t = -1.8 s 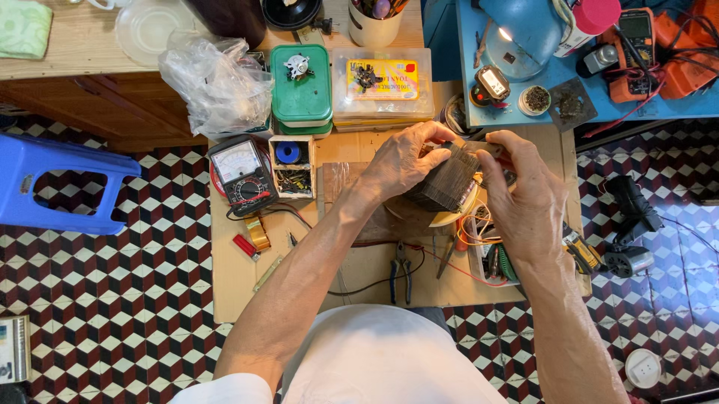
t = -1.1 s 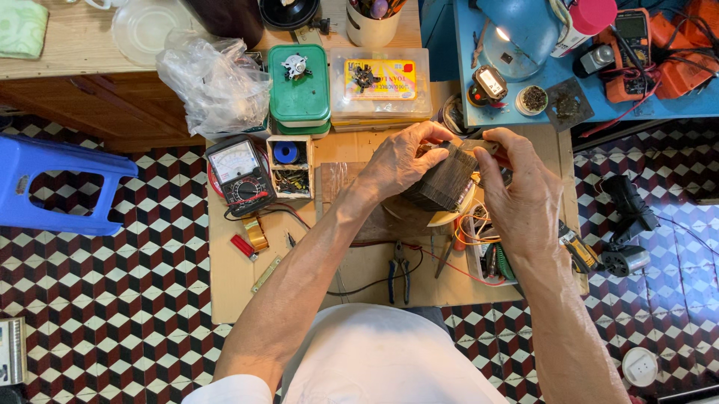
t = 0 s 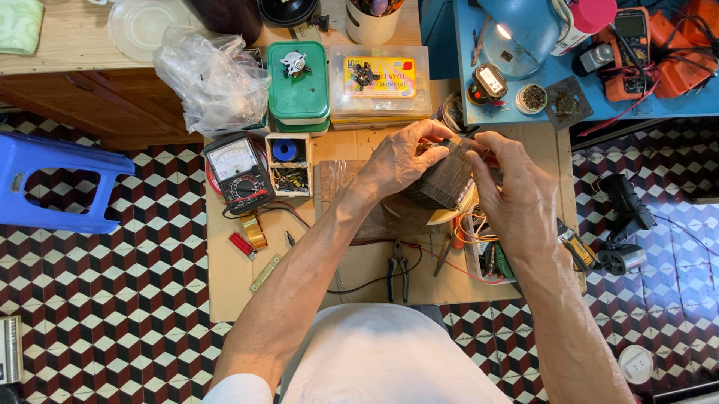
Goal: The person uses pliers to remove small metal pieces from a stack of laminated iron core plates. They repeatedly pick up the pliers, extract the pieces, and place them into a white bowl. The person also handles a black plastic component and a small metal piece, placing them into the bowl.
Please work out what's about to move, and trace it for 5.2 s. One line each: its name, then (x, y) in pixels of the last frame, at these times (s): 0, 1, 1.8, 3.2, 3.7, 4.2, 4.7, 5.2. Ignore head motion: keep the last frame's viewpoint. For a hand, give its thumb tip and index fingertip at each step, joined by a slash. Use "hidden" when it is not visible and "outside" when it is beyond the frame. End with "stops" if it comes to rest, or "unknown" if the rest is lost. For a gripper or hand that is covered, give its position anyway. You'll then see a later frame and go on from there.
hammer with dark wooden handle: hidden hidden (526, 263) hidden hidden (493, 274) (520, 253) (477, 187)
thin iron lamination strip: (463, 145) (460, 144) (467, 130) hidden hidden hidden hidden hidden
left hand: (446, 151)/(452, 138) (445, 150)/(449, 137) (439, 149)/(454, 130) (437, 177)/(447, 149) (443, 191)/(453, 159) (456, 203)/(426, 154) (467, 196)/(435, 162) (454, 199)/(423, 168)
right hand: (469, 158)/(482, 137) (465, 148)/(475, 125) (468, 140)/(475, 119) (451, 152)/(469, 125) (446, 159)/(456, 135) (475, 278)/(490, 267) (518, 252)/(516, 248) (471, 195)/(469, 159)

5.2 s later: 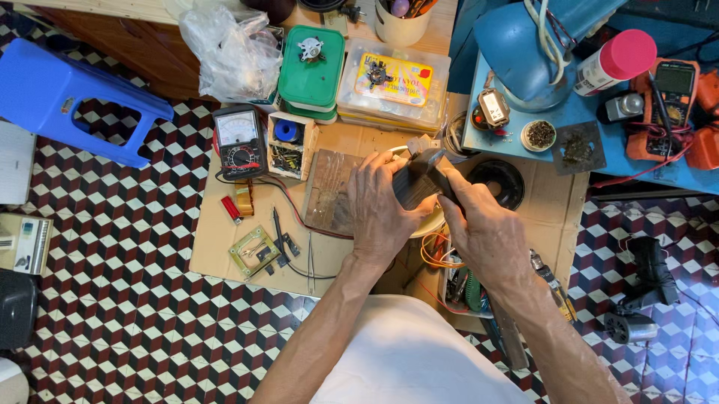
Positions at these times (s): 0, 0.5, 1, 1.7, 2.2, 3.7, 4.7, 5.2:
transformer with laminated iron core: (412, 186) (411, 184) (415, 180) (416, 173) (412, 174) (406, 177) (398, 178) (418, 185)
hammer with dark wooden handle: (452, 193) (447, 183) (478, 169) (459, 172) (461, 172) (462, 163) (434, 207) (522, 297)
left hand: (431, 200)/(401, 161) (430, 199)/(397, 162) (435, 196)/(399, 160) (434, 185)/(406, 146) (428, 192)/(403, 150) (425, 191)/(395, 153) (422, 192)/(382, 154) (420, 185)/(400, 152)
right hand: (440, 200)/(446, 162) (441, 192)/(447, 158) (472, 173)/(466, 156) (456, 167)/(439, 163) (456, 166)/(443, 162) (455, 161)/(442, 171) (433, 209)/(441, 185) (514, 299)/(530, 296)

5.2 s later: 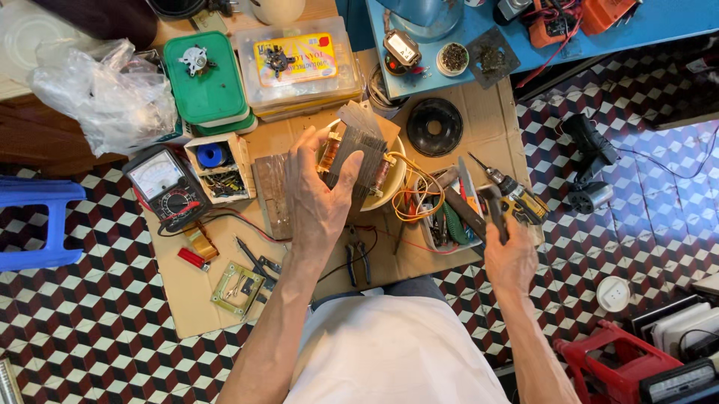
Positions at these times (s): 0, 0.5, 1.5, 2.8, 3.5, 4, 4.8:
transformer with laminated iron core: (358, 158) (379, 160) (379, 160) (379, 160) (382, 139) stops
hammer with dark wooden handle: (498, 221) (518, 226) hidden hidden hidden hidden hidden
thin iron lamination strip: hidden hidden (454, 113) (416, 178) (404, 106) (404, 99) (398, 104)
left hand: (360, 158)/(327, 133) (325, 145)/(311, 135) (340, 147)/(335, 133) (367, 204)/(384, 216) (374, 157)/(375, 92) (381, 175)/(383, 108) (381, 177)/(383, 106)
right hand: (491, 226)/(503, 217) (455, 153)/(453, 151) (475, 82)/(480, 72) (428, 176)/(420, 156) (414, 107)/(429, 84) (398, 104)/(410, 89) (394, 108)/(405, 92)

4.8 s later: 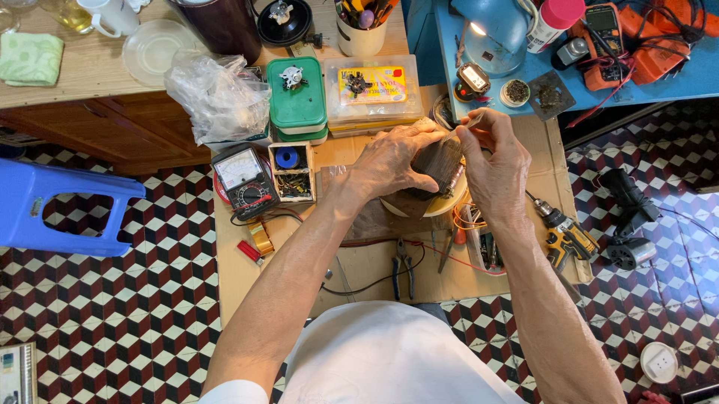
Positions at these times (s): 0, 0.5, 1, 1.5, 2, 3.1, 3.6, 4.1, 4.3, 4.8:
transformer with laminated iron core: (438, 166) (437, 166) (436, 166) (436, 167) (435, 168) (435, 168) (434, 168) (432, 170) (431, 170) (427, 176)
thin iron lamination strip: (464, 127) (463, 127) (456, 130) (458, 128) (456, 131) (456, 131) (456, 133) (453, 134) (448, 141) (448, 138)
left hand: (434, 192)/(444, 133) (435, 192)/(445, 132) (433, 193)/(444, 134) (434, 194)/(442, 135) (434, 195)/(445, 134) (434, 196)/(443, 135) (433, 195)/(442, 135) (433, 197)/(443, 136) (432, 196)/(440, 137) (443, 165)/(438, 124)
right hand: (460, 130)/(471, 118) (459, 131)/(471, 119) (453, 138)/(464, 121) (457, 135)/(469, 119) (453, 135)/(464, 120) (454, 138)/(466, 121) (452, 138)/(463, 123) (449, 140)/(460, 125) (447, 148)/(459, 131) (448, 149)/(458, 128)

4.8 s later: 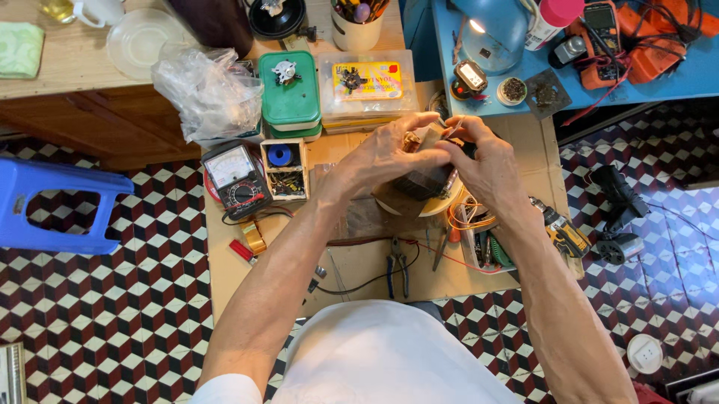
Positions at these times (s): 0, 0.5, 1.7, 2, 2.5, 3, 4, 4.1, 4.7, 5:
transformer with laminated iron core: (427, 172) (458, 162) (446, 170) (442, 179) (441, 174) (442, 169) (440, 165) (438, 165) stops
thin iron lamination strip: hidden hidden (452, 156) (460, 151) (496, 124) (479, 136) (462, 136) (459, 136) (445, 123) hidden
left hand: (444, 161)/(439, 118) (475, 135)/(468, 137) (454, 141)/(453, 149) (455, 150)/(450, 152) (451, 146)/(446, 154) (438, 148)/(435, 137) (438, 148)/(408, 122) (437, 148)/(406, 122) (431, 145)/(405, 120) (440, 127)/(437, 126)
right hand: (448, 144)/(459, 122) (486, 147)/(480, 148) (466, 160)/(462, 154) (472, 159)/(473, 158) (525, 142)/(514, 136) (490, 149)/(496, 136) (472, 148)/(476, 136) (471, 149)/(474, 138) (456, 126)/(456, 117) (458, 126)/(456, 105)

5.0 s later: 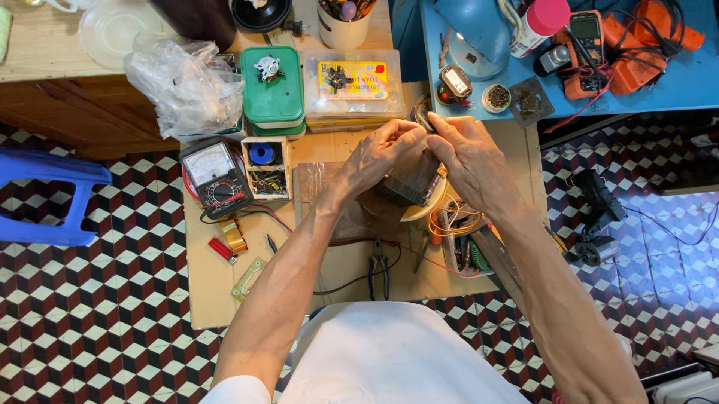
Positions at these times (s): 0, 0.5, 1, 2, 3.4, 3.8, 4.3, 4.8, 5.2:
thin iron lamination strip: hidden hidden (419, 152) (422, 147) (445, 154) (437, 154) (436, 156) (431, 156) (427, 149)
left hand: (417, 139)/(417, 133) (437, 155)/(426, 158) (425, 160)/(418, 163) (421, 156)/(421, 162) (419, 150)/(414, 158) stops
right hand: (434, 139)/(433, 115) (445, 163)/(443, 169) (429, 170)/(442, 163) (432, 164)/(436, 160) (458, 162)/(465, 153) (450, 160)/(457, 152) (449, 162)/(453, 154) (442, 170)/(445, 155) (433, 148)/(440, 139)

